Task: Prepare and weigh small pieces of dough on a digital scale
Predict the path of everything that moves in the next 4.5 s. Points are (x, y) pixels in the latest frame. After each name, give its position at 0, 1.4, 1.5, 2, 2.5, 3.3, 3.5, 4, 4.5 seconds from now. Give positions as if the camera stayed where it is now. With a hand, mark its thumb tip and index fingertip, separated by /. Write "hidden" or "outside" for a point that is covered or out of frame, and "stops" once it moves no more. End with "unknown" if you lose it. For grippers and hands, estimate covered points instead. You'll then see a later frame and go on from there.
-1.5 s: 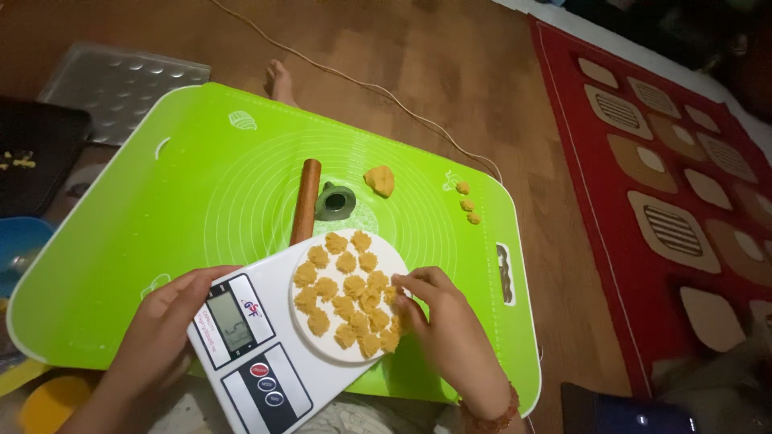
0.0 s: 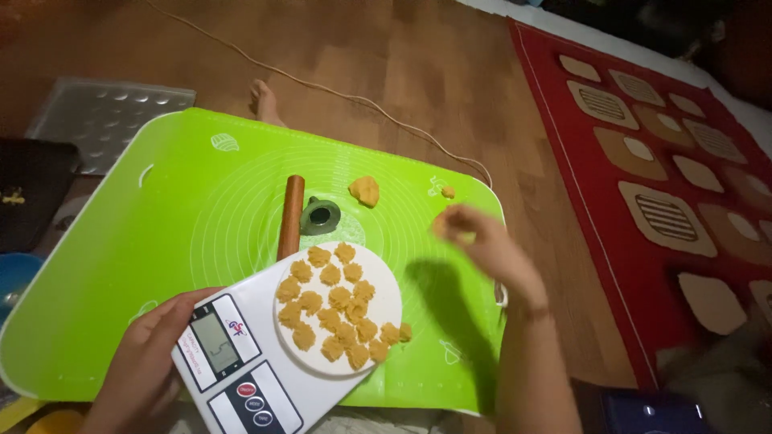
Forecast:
white digital kitchen scale: (287, 340) (277, 328) (275, 325) (280, 328) (280, 333) (276, 332) (280, 331) stops
small yellow dough piece: (442, 225) (465, 199) stops
small yellow dough piece: (404, 332) (401, 330) (401, 324) (430, 284) (429, 284) (473, 212) stops
left hand: (192, 300)/(226, 298) (188, 298)/(210, 291) stops
right hand: (439, 236)/(437, 233) (400, 339)/(405, 333) (402, 330)/(405, 328) (464, 242)/(461, 243) (434, 295)/(421, 279) (471, 213)/(474, 213) (469, 209)/(474, 208) (427, 322)/(435, 329) (425, 363)/(404, 354)

